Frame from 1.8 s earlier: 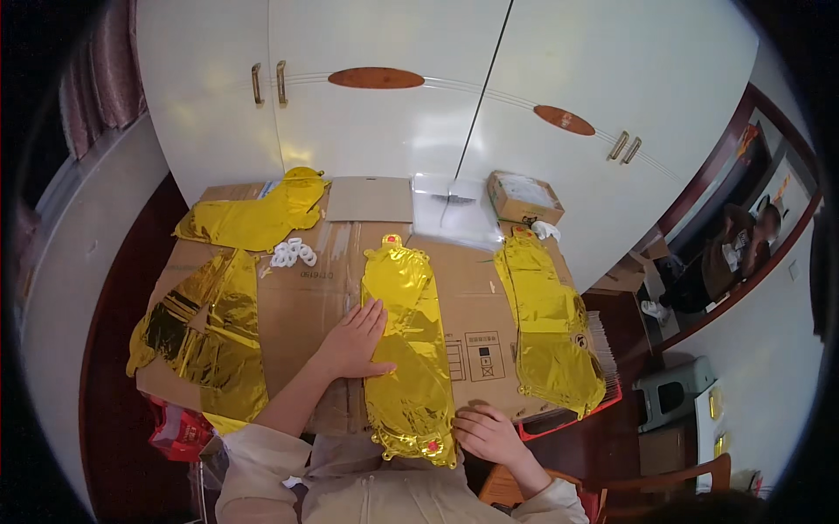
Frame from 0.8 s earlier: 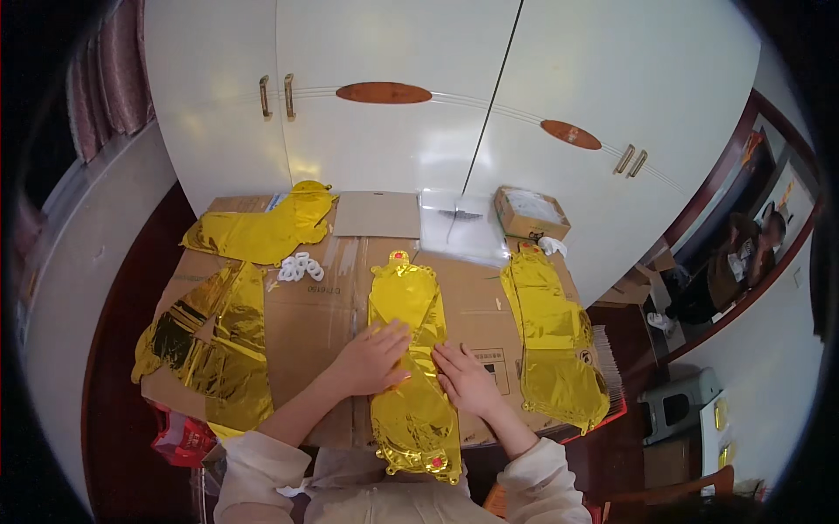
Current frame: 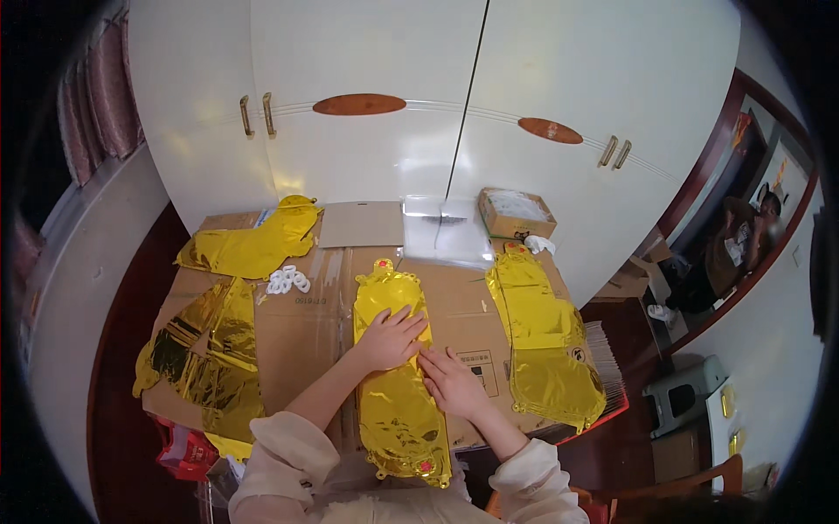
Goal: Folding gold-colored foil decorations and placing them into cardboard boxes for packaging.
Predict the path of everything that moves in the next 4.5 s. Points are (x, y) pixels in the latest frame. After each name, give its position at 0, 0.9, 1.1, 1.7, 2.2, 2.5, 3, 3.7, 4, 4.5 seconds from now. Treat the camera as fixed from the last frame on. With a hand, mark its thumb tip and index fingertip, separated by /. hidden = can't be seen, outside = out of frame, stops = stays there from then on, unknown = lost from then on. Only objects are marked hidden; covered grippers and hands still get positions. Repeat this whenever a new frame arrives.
grey cardboard backing card: (361, 224) (361, 224) (361, 224) (361, 224) (361, 224) (361, 224) (361, 224) (361, 227) (363, 228) (397, 351)
left hand: (419, 344)/(424, 319) (421, 351)/(424, 322) (420, 351)/(424, 321) (430, 370)/(434, 346) (428, 320)/(424, 298) (432, 313)/(424, 288) (353, 248)/(352, 243) (359, 245)/(357, 245) (362, 259)/(360, 254) (400, 392)/(407, 376)
right hand: (426, 382)/(422, 357) (431, 398)/(431, 361) (438, 411)/(435, 370) (438, 413)/(433, 371) (438, 414)/(434, 373) (441, 410)/(436, 369) (441, 402)/(441, 366) (441, 405)/(443, 369) (465, 396)/(464, 374) outside

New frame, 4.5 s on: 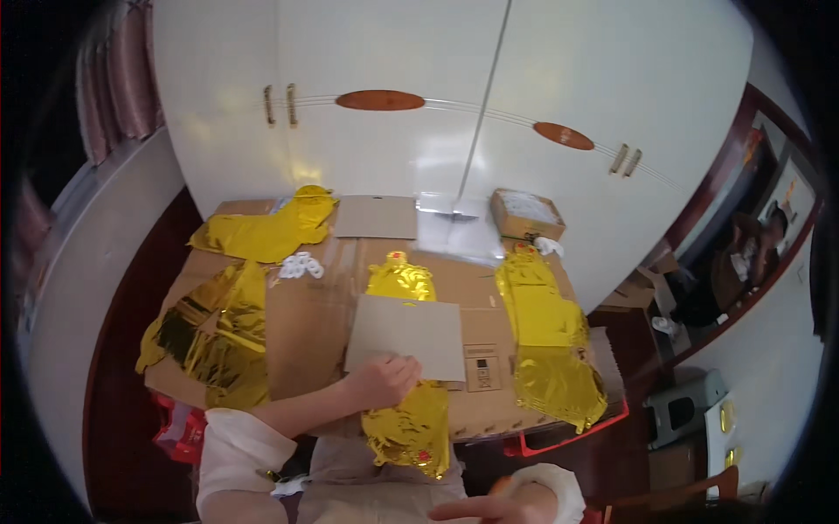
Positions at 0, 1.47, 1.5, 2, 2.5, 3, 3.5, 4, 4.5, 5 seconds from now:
long gold foil balloon: (405, 390) (408, 361) (405, 349) (402, 325) (402, 325) (403, 326) (402, 325) (403, 325) (403, 325) (401, 318)
grey cardboard backing card: (406, 338) (403, 338) (401, 330) (397, 314) (357, 337) stops
left hand: (406, 380)/(414, 365) (370, 369)/(383, 354) (368, 368)/(380, 354) (362, 362)/(370, 343) (416, 422)/(416, 383) unknown
right hand: outside (440, 387)/(438, 372) (437, 373)/(438, 361) (425, 333)/(432, 320) (429, 334)/(434, 312) (434, 327)/(437, 299) (432, 322)/(438, 297) (432, 366)/(430, 301) (425, 315)/(434, 294) (382, 352)/(368, 336)

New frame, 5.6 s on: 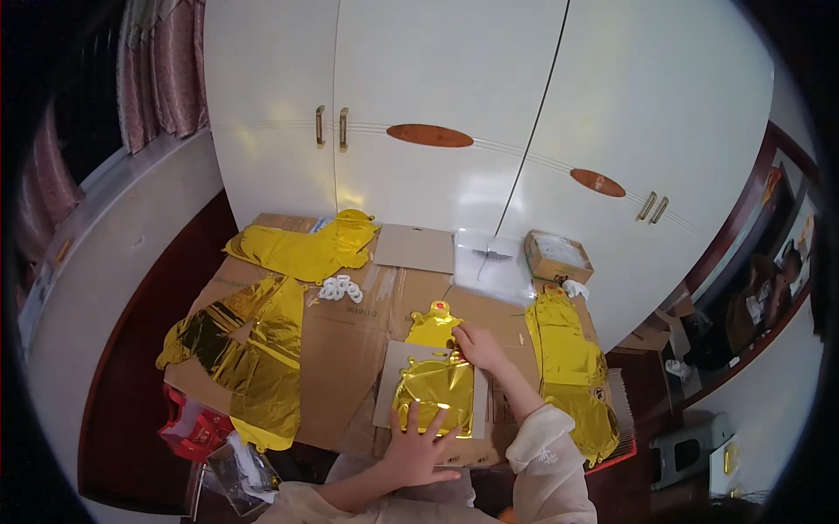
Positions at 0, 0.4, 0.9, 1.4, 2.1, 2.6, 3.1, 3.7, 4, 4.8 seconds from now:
long gold foil balloon: (435, 373) (430, 390) (443, 384) (437, 377) stops
grey cardboard backing card: (433, 367) (469, 362) (527, 368) (533, 370) (533, 370) (533, 370) (536, 364) (542, 367) (458, 396) (430, 418)
left hand: (457, 474)/(457, 430) (453, 484)/(455, 440) (450, 485)/(452, 440) (449, 487)/(452, 442) (450, 486)/(454, 440) (451, 488)/(456, 441) (455, 486)/(457, 440) (453, 479)/(452, 436) (434, 470)/(432, 436) (422, 442)/(430, 419)
right hand: (454, 329)/(457, 333) (510, 314)/(515, 317) (535, 355)/(537, 352) (479, 411)/(466, 400) (456, 419)/(446, 402) (455, 393)/(445, 369) (508, 388)/(516, 354) (527, 385)/(524, 373) (482, 450)/(478, 439) (427, 461)/(417, 446)

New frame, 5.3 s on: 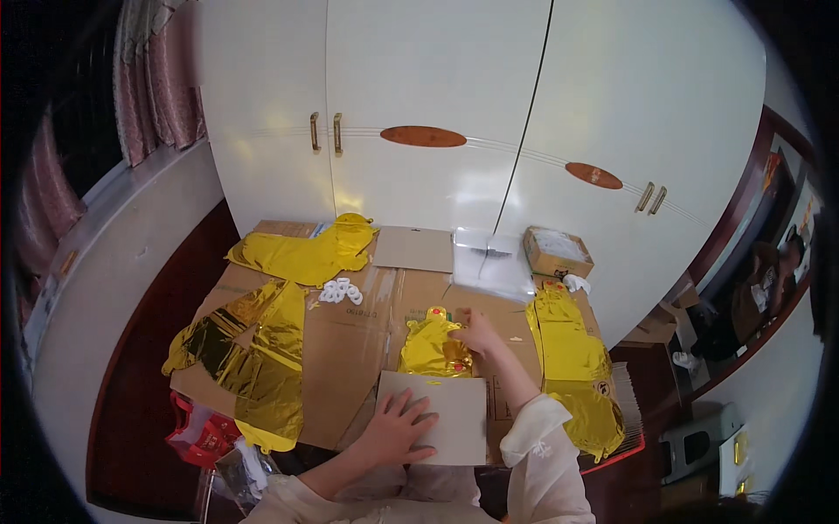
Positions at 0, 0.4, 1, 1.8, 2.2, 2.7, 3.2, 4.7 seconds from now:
long gold foil balloon: (434, 350) (436, 347) (431, 402) (433, 399) (440, 349) (436, 349) (436, 347) (433, 399)
left hand: (433, 451)/(435, 417) (430, 467)/(434, 417) (426, 468)/(432, 422) (426, 469)/(431, 418) (428, 466)/(435, 416) (423, 473)/(432, 430) (425, 470)/(434, 426) (425, 466)/(426, 425)
right hand: (453, 333)/(465, 309) (453, 346)/(450, 335) (462, 417)/(450, 405) (457, 420)/(451, 410) (465, 354)/(464, 337) (466, 373)/(458, 340) (463, 371)/(456, 352) (469, 407)/(461, 399)

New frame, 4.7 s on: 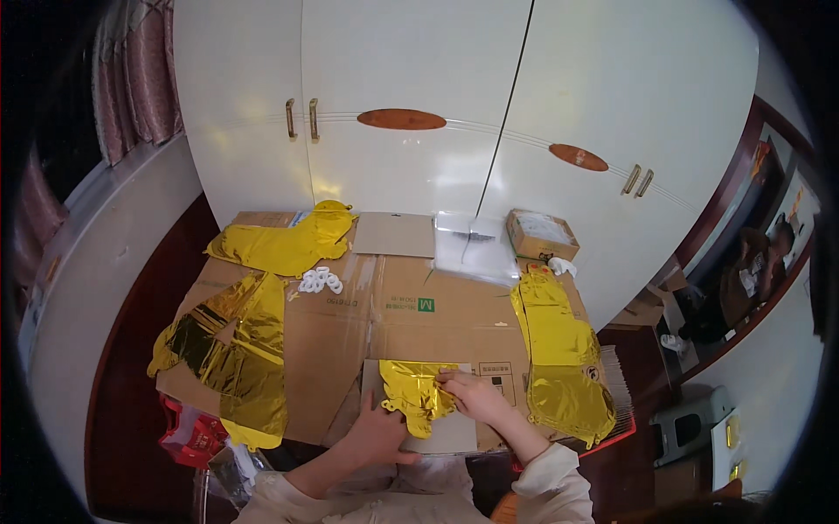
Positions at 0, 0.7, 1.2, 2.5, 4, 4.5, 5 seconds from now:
grey cardboard backing card: (419, 407) (418, 412) (418, 412) (418, 412) (517, 366) (514, 357) (514, 357)
left hand: (413, 457)/(413, 415) (401, 409)/(398, 386) (426, 399)/(423, 361) (434, 391)/(440, 357) unknown
right hand: (455, 395)/(447, 387) (454, 403)/(442, 390) (448, 408)/(440, 390) (436, 399)/(441, 368) (538, 411)/(534, 397) (457, 368)/(453, 361) (459, 367)/(457, 363)

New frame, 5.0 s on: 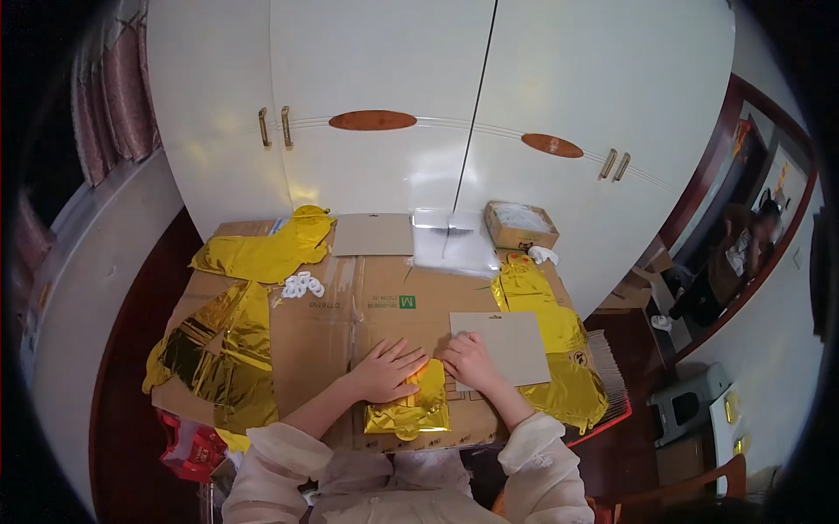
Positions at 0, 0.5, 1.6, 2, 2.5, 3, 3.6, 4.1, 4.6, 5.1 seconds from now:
left hand: (415, 390)/(423, 357) (415, 393)/(420, 362) (414, 374)/(423, 353) (415, 366)/(423, 350) stops
right hand: (444, 362)/(442, 357) (422, 388)/(418, 364) (409, 402)/(415, 387) (400, 397)/(406, 383) (410, 394)/(404, 385) (403, 400)/(393, 389) (403, 407)/(392, 396) (391, 406)/(393, 394) (390, 401)/(395, 395) (398, 402)/(401, 396)

